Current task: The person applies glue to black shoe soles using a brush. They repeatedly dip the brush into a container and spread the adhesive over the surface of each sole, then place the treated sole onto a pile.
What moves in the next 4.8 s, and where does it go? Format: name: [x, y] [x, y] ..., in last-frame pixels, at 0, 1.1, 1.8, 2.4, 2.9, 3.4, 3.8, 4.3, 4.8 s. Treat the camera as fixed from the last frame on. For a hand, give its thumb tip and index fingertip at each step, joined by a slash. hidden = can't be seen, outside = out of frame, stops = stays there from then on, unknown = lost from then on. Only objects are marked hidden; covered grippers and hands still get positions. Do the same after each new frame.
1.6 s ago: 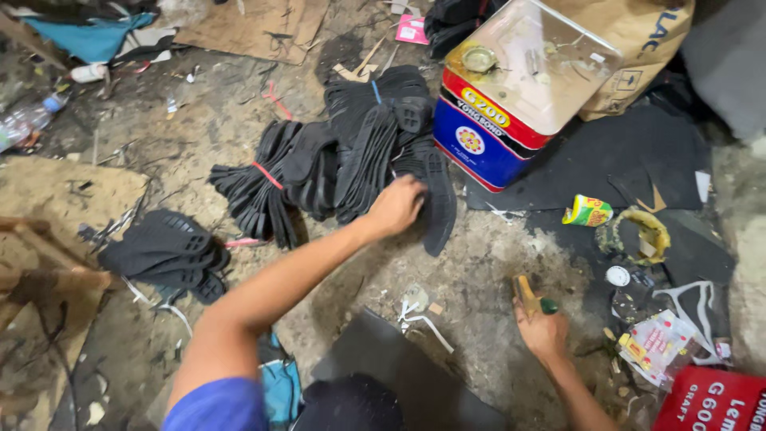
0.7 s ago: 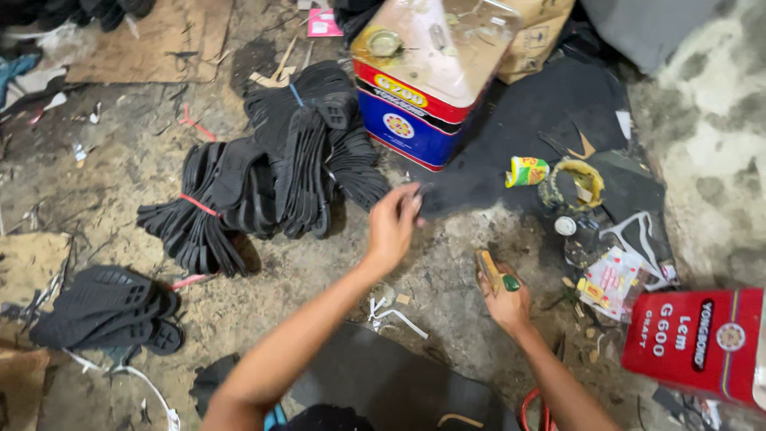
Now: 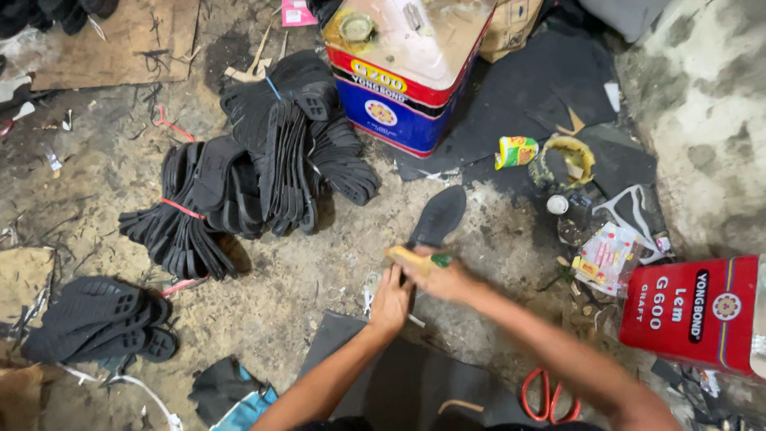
wooden brush with green handle tip: [415, 260] [446, 205] [515, 256] [443, 327] [413, 373] [556, 218] [457, 241] [474, 202] [517, 211]
black shoe sole: [433, 227] [416, 239] [423, 238] [420, 229] [419, 214] [437, 247] [436, 246] [439, 245] [444, 243]
green and yellow plastic cup: [516, 152] [516, 152] [516, 152] [516, 152] [516, 152] [516, 152] [516, 152] [498, 163] [495, 164]
left hand: [408, 289]/[415, 269] [395, 298]/[403, 268] [424, 218]/[411, 200] [431, 217]/[417, 214] [420, 202]/[415, 207] [451, 268]/[453, 261] [425, 296]/[422, 269] [426, 295]/[423, 269] [426, 279]/[406, 244]
right hand: [413, 265]/[414, 253] [439, 216]/[448, 204] [485, 257]/[488, 256] [436, 338]/[427, 337] [405, 396]/[392, 376] [532, 226]/[532, 220] [452, 247]/[451, 230] [454, 223]/[463, 217] [494, 203]/[501, 193]

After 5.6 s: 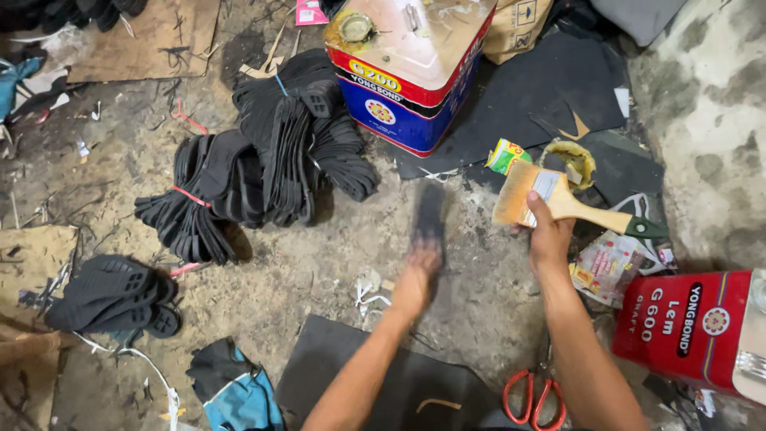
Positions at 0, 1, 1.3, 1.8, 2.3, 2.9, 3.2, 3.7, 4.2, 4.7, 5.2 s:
wooden brush with green handle tip: [563, 204] [573, 198] [576, 198] [455, 218] [483, 185] [494, 220] [429, 234] [410, 241] [454, 188] [488, 183] [403, 242]
black shoe sole: [429, 223] [447, 246] [427, 183] [400, 246] [401, 234] [415, 232] [423, 223] [426, 223] [420, 230] [419, 226] [407, 223]
left hand: [419, 269]/[432, 236] [450, 235]/[448, 232] [418, 177]/[426, 170] [380, 258]/[384, 258] [381, 248]/[386, 249] [399, 275]/[394, 250] [405, 285]/[401, 263] [399, 296]/[401, 269] [399, 294]/[401, 267] [396, 280]/[399, 256] [379, 258]/[381, 255]
right hand: [535, 196]/[541, 184] [545, 190]/[557, 174] [546, 185]/[557, 171] [432, 222]/[439, 210] [456, 184]/[462, 180] [472, 208]/[473, 204] [416, 236]/[424, 226] [412, 236]/[414, 215] [428, 205]/[439, 205] [466, 183]/[476, 175] [391, 243]/[398, 230]

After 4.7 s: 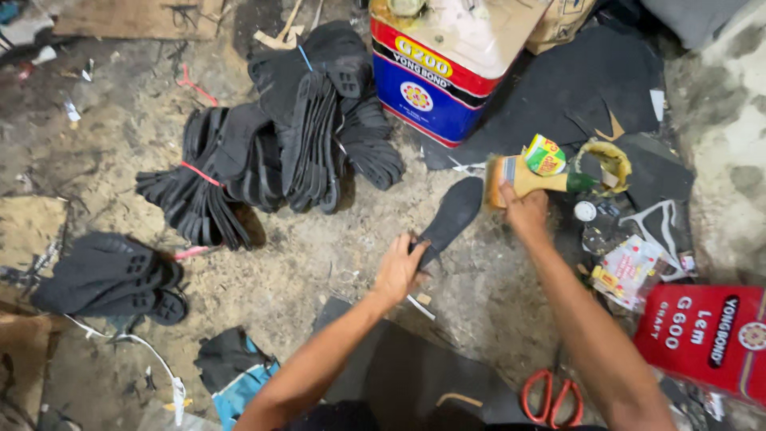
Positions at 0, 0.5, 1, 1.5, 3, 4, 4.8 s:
wooden brush with green handle tip: [527, 181] [434, 237] [492, 197] [491, 203] [526, 219] [451, 216] [485, 183]
black shoe sole: [450, 220] [436, 216] [419, 216] [83, 227] [95, 263] stops
black shoe sole: hidden hidden hidden hidden [421, 177] [440, 231] [440, 229]
left hand: [422, 275]/[425, 250] [404, 251]/[405, 247] [394, 232]/[401, 220] [170, 241]/[163, 233] [413, 158]/[416, 165] [417, 303]/[418, 273] [423, 292]/[422, 276]
right hand: [503, 179]/[514, 171] [422, 237]/[428, 224] [470, 200]/[489, 215] [473, 212]/[493, 214] [503, 215]/[503, 215] [445, 226]/[453, 217] [468, 203]/[478, 196]

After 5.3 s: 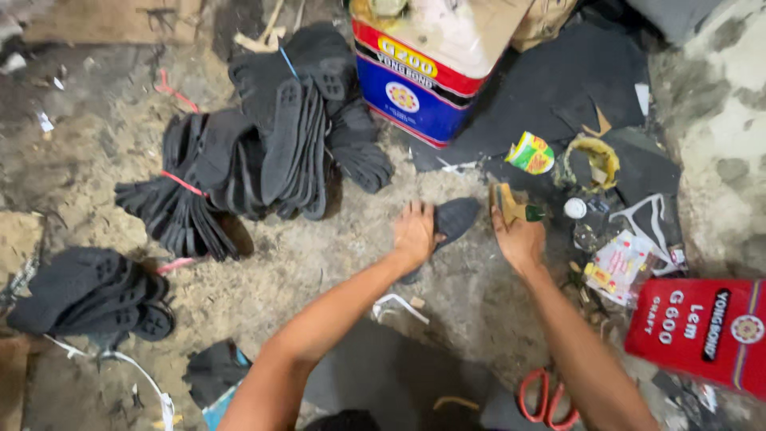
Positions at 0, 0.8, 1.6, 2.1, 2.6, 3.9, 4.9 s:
wooden brush with green handle tip: [512, 208] [534, 223] [444, 263] [466, 223] [502, 182] [583, 204] [544, 211]
black shoe sole: [443, 230] [449, 216] [449, 234] [445, 242] [447, 240] [432, 220] [433, 251]
left hand: [439, 234]/[432, 211] [454, 230]/[443, 224] [421, 308]/[424, 282] [420, 308]/[425, 281] [422, 304]/[425, 279] [410, 238]/[416, 224] [400, 266]/[398, 250]
right hand: [497, 207]/[508, 201] [512, 220]/[525, 233] [442, 257]/[450, 241] [455, 235]/[451, 219] [486, 197]/[491, 190] [551, 195]/[553, 187] [512, 209]/[517, 200]

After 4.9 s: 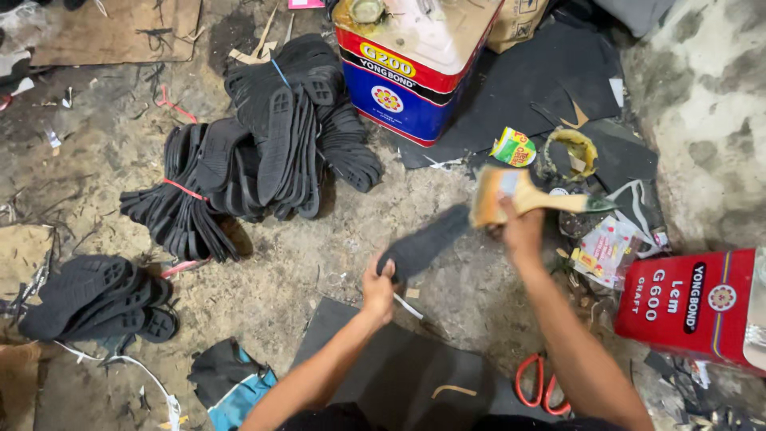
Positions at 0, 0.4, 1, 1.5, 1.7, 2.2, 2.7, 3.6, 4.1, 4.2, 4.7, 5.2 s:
wooden brush with green handle tip: [527, 199] [483, 198] [502, 214] [472, 171] [422, 230] [472, 166] [454, 183] [414, 239] [478, 182] [475, 195] [468, 209] [466, 213]
black shoe sole: [425, 244] [422, 254] [430, 228] [431, 225] [432, 220] [432, 226] [429, 228] [417, 219] [382, 219] [330, 192] [68, 282] [68, 282]
left hand: [394, 259]/[392, 245] [399, 266]/[398, 252] [407, 283]/[410, 260] [410, 292]/[409, 265] [413, 294]/[410, 267] [407, 296]/[407, 267] [397, 297]/[402, 269] [395, 262]/[393, 248] [358, 237]/[359, 218] [309, 223]/[310, 204] [179, 238]/[165, 229] [297, 114]/[265, 109]
right hand: [496, 199]/[501, 191] [473, 214]/[481, 206] [480, 204]/[478, 210] [461, 188]/[476, 187] [422, 227]/[418, 210] [453, 178]/[468, 181] [449, 190]/[456, 178] [404, 244]/[408, 227] [460, 186]/[481, 202] [455, 199]/[477, 212] [448, 217]/[462, 218] [451, 219]/[467, 224]

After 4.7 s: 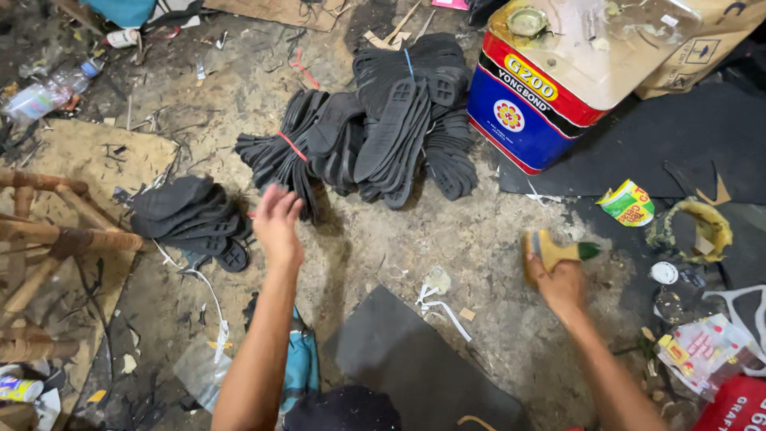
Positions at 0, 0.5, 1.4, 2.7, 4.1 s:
wooden brush with green handle tip: [555, 254] [552, 257] [599, 271] [493, 279] [596, 277]
black shoe sole: [385, 128] [389, 140] [502, 261] [504, 258] [525, 244]
left hand: [280, 192]/[270, 180] [418, 110]/[389, 97] [474, 284]/[475, 278] [463, 331]/[468, 304] [505, 262]/[494, 265]
right hand: [531, 255]/[544, 261] [533, 258]/[547, 269] [575, 255]/[572, 261] [503, 272]/[500, 262] [572, 280]/[588, 300]

